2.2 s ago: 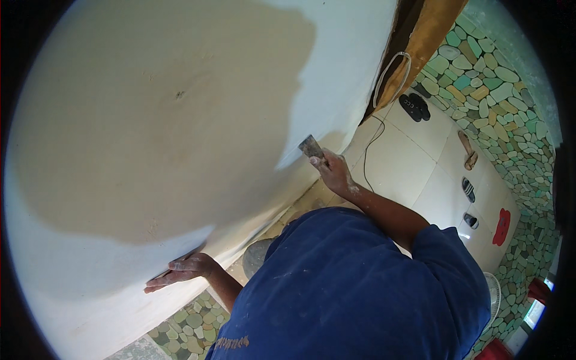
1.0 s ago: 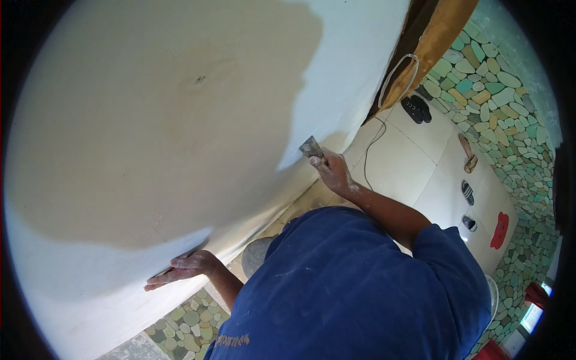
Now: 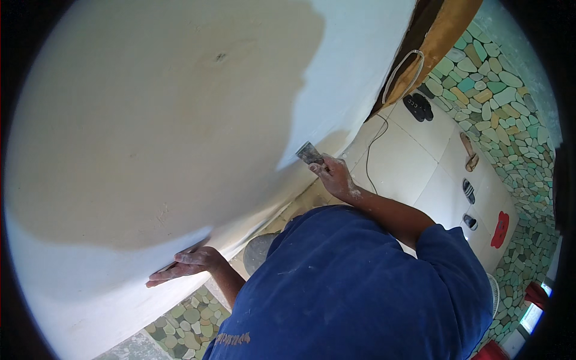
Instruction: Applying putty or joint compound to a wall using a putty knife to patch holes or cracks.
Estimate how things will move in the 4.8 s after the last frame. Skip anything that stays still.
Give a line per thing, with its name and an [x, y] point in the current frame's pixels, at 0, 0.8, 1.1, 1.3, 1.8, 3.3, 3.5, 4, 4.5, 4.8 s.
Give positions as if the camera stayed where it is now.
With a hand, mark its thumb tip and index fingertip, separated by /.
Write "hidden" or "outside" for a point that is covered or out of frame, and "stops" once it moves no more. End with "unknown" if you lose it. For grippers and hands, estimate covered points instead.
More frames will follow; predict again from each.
putty knife with dark handle: [317, 160] [314, 159] [322, 142] [330, 146] [333, 146] [350, 136] [363, 134] [347, 112] [348, 104] [355, 113]
right hand: [309, 166]/[318, 166] [308, 163]/[312, 163] [317, 144]/[317, 148] [323, 148]/[324, 157] [326, 143]/[331, 155] [345, 136]/[350, 150] [357, 133]/[361, 147] [344, 114]/[346, 119] [341, 107]/[344, 110] [347, 111]/[348, 114]

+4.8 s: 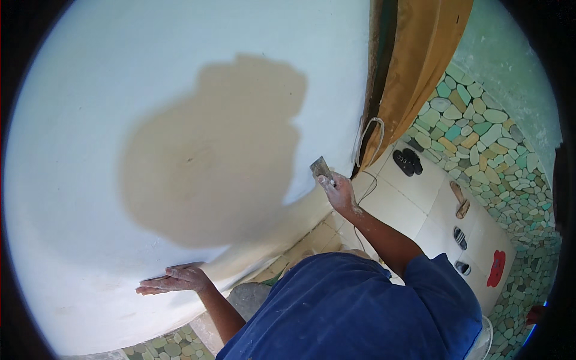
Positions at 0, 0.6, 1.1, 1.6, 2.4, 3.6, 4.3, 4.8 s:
putty knife with dark handle: [327, 176] [349, 207] [373, 114] [361, 75] [356, 64] [334, 133] [316, 137] [309, 143]
right hand: [319, 175]/[321, 177] [352, 190]/[347, 196] [369, 136]/[379, 101] [355, 99]/[364, 62] [350, 91]/[358, 51] [333, 152]/[337, 120] [318, 157]/[316, 123] [312, 164]/[310, 128]

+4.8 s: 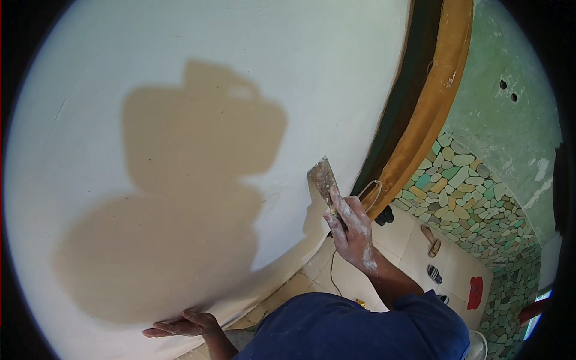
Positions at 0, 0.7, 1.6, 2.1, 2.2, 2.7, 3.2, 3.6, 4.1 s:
putty knife with dark handle: [329, 196] [331, 198] [314, 208] [310, 210] [309, 205] [306, 202] [268, 288] [289, 303] [284, 224]
right hand: [329, 214]/[334, 184] [326, 217]/[331, 189] [316, 227]/[316, 197] [311, 226]/[312, 198] [309, 223]/[308, 194] [306, 221]/[306, 191] [283, 298]/[268, 284] [306, 310]/[292, 303] [297, 241]/[285, 219]

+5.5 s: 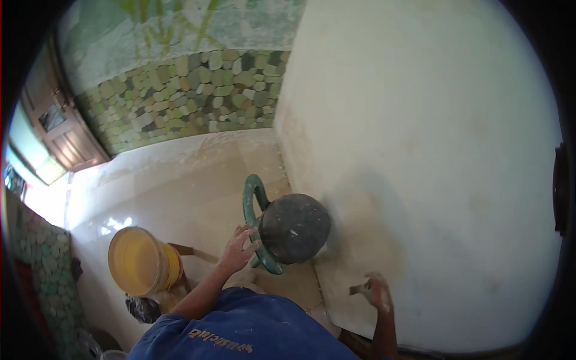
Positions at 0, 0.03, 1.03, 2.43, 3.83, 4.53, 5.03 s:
putty knife with dark handle: [363, 289] [366, 279] [230, 158] [249, 97] [324, 100] [334, 80] [333, 75]
left hand: [259, 244]/[256, 230] [258, 247]/[254, 234] [160, 210]/[159, 201] [164, 168]/[160, 166] [299, 39]/[298, 34] [310, 44]/[309, 34] [310, 44]/[308, 35]
right hand: [364, 286]/[367, 276] [365, 280]/[369, 270] [223, 164]/[230, 147] [247, 94]/[243, 94] [327, 98]/[321, 100] [336, 79]/[330, 81] [337, 74]/[330, 76]

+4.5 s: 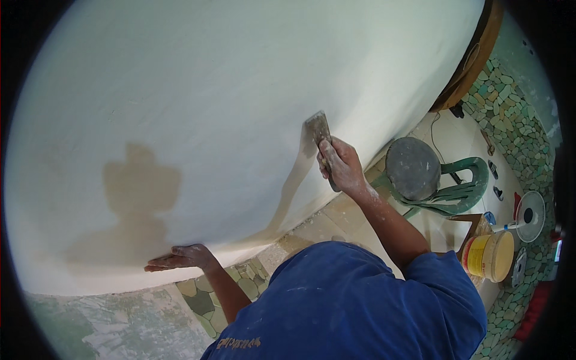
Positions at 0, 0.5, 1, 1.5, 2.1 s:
putty knife with dark handle: [325, 148] [328, 151] [326, 123] [331, 103] [355, 98]
right hand: [323, 143]/[323, 158] [325, 141]/[326, 157] [324, 106]/[327, 134] [332, 89]/[335, 117] [351, 75]/[351, 103]

